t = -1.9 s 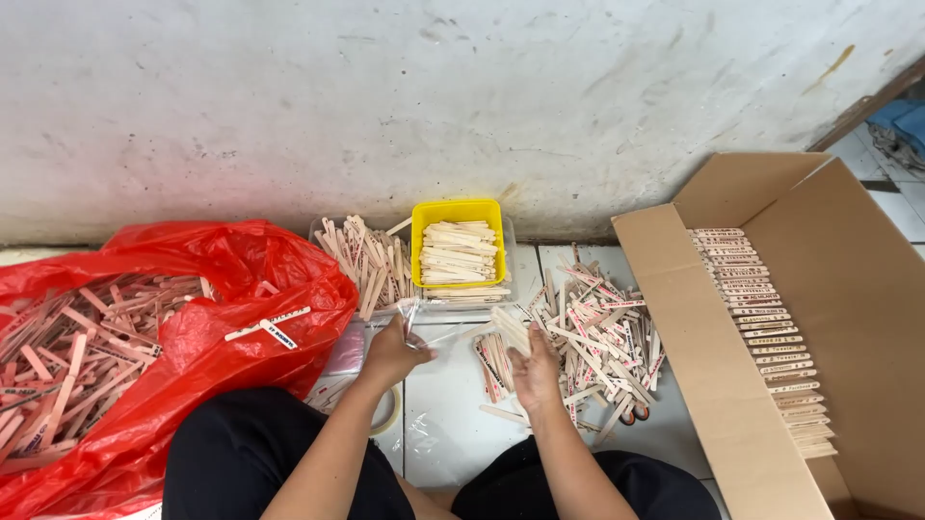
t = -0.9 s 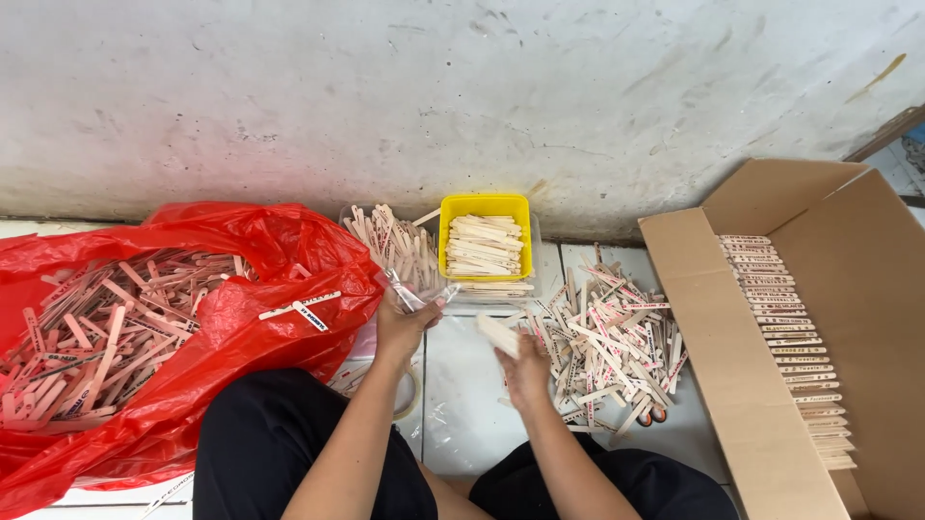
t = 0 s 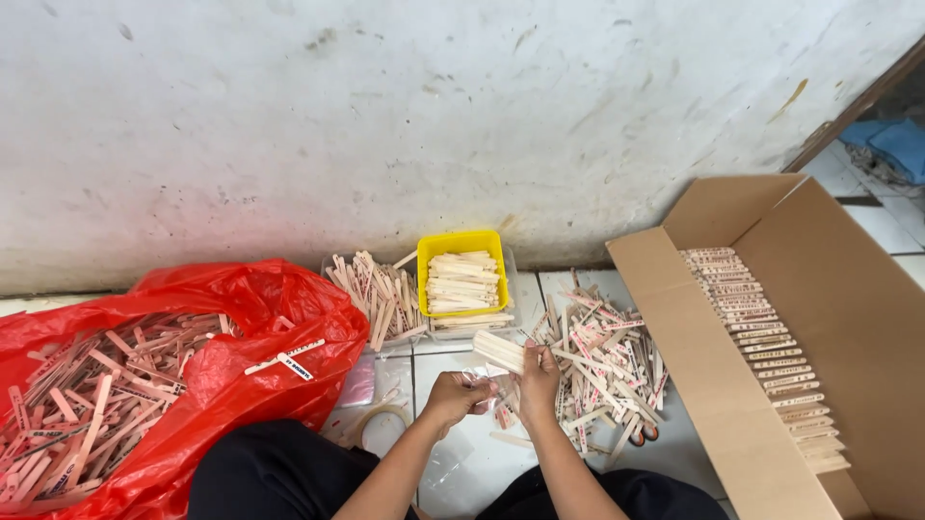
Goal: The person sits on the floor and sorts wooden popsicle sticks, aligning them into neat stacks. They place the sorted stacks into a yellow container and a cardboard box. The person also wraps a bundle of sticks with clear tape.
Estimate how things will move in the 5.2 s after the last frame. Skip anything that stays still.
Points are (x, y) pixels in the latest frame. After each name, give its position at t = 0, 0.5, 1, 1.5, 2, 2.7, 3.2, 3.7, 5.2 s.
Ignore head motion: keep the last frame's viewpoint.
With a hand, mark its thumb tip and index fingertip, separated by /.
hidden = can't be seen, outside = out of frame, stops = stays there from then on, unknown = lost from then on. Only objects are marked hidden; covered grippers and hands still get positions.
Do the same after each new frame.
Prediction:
bundle of wooden popsicle sticks: (500, 351) (528, 352) (520, 355) (494, 350) (489, 343) (456, 346) (441, 346) (434, 348) (443, 352)
small clear plastic bag: (490, 386) (442, 337) (448, 330) (473, 333) (477, 337) (460, 348) (452, 351) (439, 353) (450, 360)
left hand: (497, 386)/(492, 388) (448, 331)/(443, 332) (467, 325)/(465, 334) (495, 351)/(501, 344) (476, 335)/(473, 333) (469, 333)/(469, 332) (450, 329)/(447, 333) (446, 328)/(441, 333) (453, 335)/(449, 339)
right hand: (531, 342)/(527, 361) (564, 337)/(556, 350) (556, 339)/(547, 353) (523, 347)/(517, 360) (515, 352)/(514, 350) (480, 376)/(480, 353) (488, 370)/(484, 355) (499, 391)/(505, 375) (500, 375)/(501, 358)

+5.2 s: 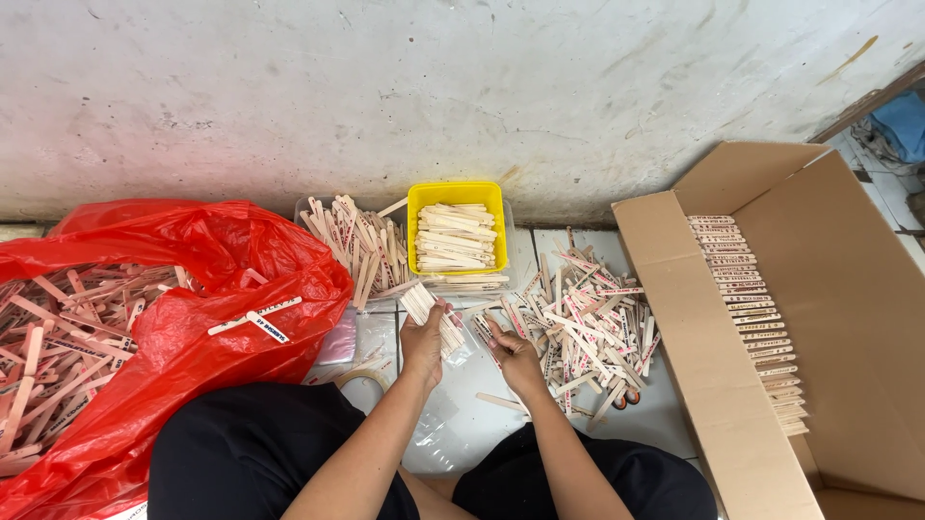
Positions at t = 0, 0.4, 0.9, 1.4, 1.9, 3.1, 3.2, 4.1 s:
few printed wooden sticks: (490, 332) (492, 338) (486, 338) (472, 338) hidden hidden hidden hidden
left hand: (443, 300)/(438, 303) (432, 294)/(425, 294) (450, 307)/(438, 303) (459, 309)/(437, 298) (465, 316)/(445, 314) (453, 302)/(437, 307) stops
right hand: (489, 341)/(490, 323) (497, 361)/(495, 342) (492, 354)/(486, 336) (500, 370)/(494, 349) (493, 345)/(497, 328) (487, 339)/(495, 335) (487, 338)/(493, 335) (492, 332)/(491, 335)

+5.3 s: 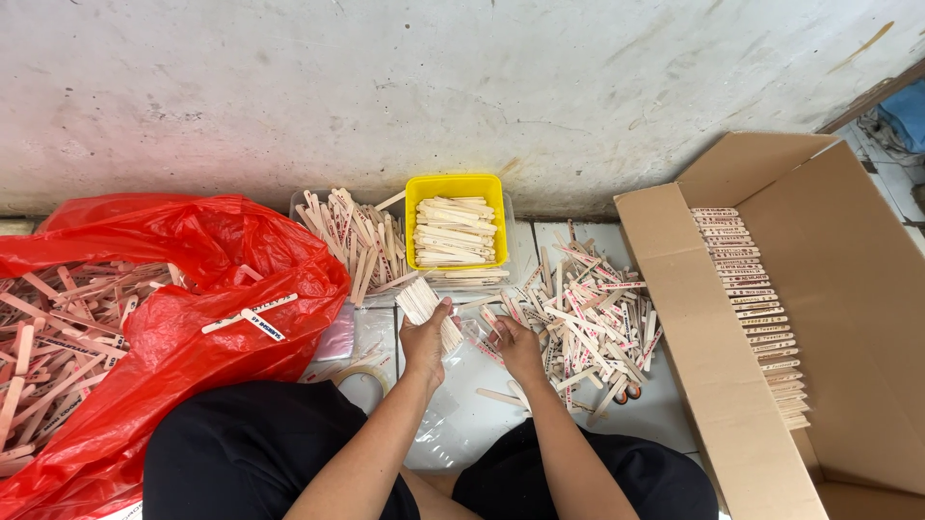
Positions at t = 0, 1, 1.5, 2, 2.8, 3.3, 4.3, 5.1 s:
bundle of wooden popsicle sticks: (428, 313) (420, 314) (418, 315) (442, 319) (436, 314) (450, 317) (425, 307) (425, 308)
small clear plastic bag: (432, 319) (426, 318) (425, 317) (448, 323) (440, 319) (454, 320) (431, 313) (431, 314)
few printed wooden sticks: (493, 321) (473, 345) (475, 347) (482, 337) (472, 337) hidden hidden hidden
left hand: (451, 299)/(434, 303) (441, 296)/(422, 298) (434, 294)/(419, 297) (472, 311)/(449, 306) (468, 316)/(438, 302) (480, 324)/(451, 307) (457, 303)/(428, 294) (457, 305)/(428, 294)
right hand: (498, 323)/(487, 327) (490, 361)/(480, 347) (492, 361)/(483, 349) (489, 350)/(485, 337) (481, 357)/(487, 332) (503, 347)/(504, 315) (488, 341)/(492, 330) (485, 345)/(488, 324)

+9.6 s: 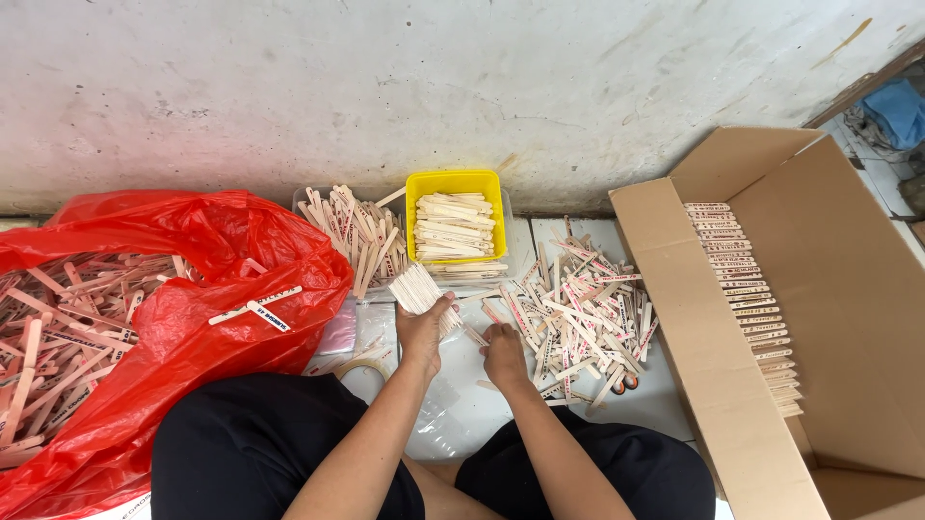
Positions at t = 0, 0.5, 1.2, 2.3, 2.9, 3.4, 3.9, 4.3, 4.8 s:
bundle of wooden popsicle sticks: (425, 298) (422, 297) (412, 295) (455, 307) (458, 307) (433, 297) (407, 253) (352, 215) (350, 209)
small clear plastic bag: (429, 303) (426, 303) (417, 298) (457, 312) (461, 312) (437, 302) (411, 257) (357, 221) (355, 215)
left hand: (454, 292)/(420, 283) (452, 292)/(421, 283) (444, 287)/(412, 280) (483, 318)/(453, 301) (479, 311)/(454, 301) (447, 292)/(427, 283) (411, 246)/(396, 239) (355, 216)/(349, 210) (353, 206)/(351, 204)
right hand: (484, 348)/(488, 339) (485, 341)/(484, 332) (498, 350)/(496, 341) (483, 357)/(492, 325) (491, 333)/(493, 315) (498, 333)/(505, 314) (513, 277)/(508, 269) (467, 228)/(461, 230) (462, 218)/(460, 211)

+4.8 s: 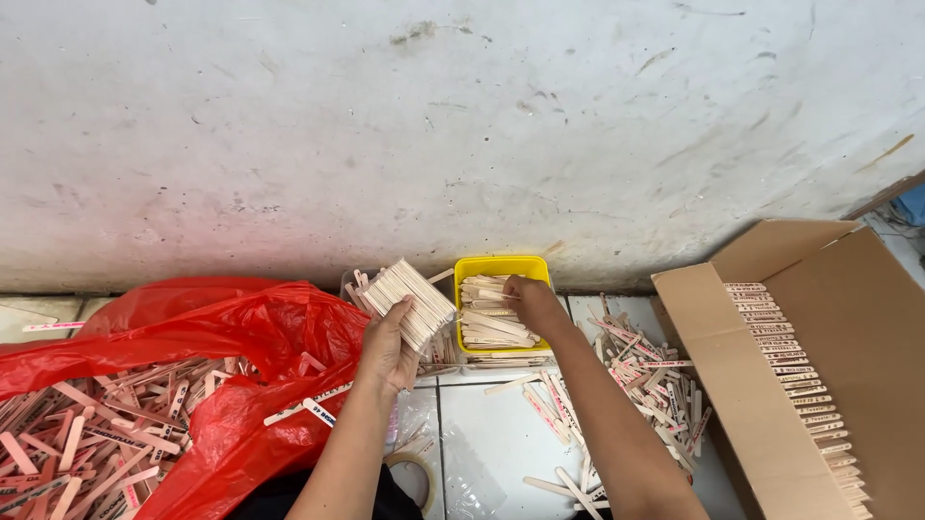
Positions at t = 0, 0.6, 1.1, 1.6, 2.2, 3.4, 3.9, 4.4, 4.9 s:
bundle of wooden popsicle sticks: (408, 302) (408, 305) (419, 305) (459, 328) (501, 373) (486, 390) (488, 393) (492, 387) (487, 383)
small clear plastic bag: (412, 308) (413, 309) (422, 310) (462, 331) (504, 377) (491, 396) (492, 399) (496, 394) (486, 388)
single wooden popsicle stick: hidden (494, 303) (509, 278) (513, 393) (519, 426) hidden hidden hidden hidden
left hand: (413, 301)/(406, 295) (411, 302)/(405, 295) (423, 312)/(414, 298) (470, 351)/(458, 317) (507, 399)/(493, 369) (510, 401)/(477, 376) (515, 406)/(484, 376) (511, 394)/(486, 374) (488, 388)/(492, 384)
right hand: (510, 305)/(507, 298) (508, 308)/(503, 302) (523, 297)/(520, 301) (536, 406)/(536, 408) (533, 452)/(519, 426) (549, 447)/(546, 399) (562, 480)/(555, 413) (559, 415)/(572, 397) (547, 411)/(546, 410)

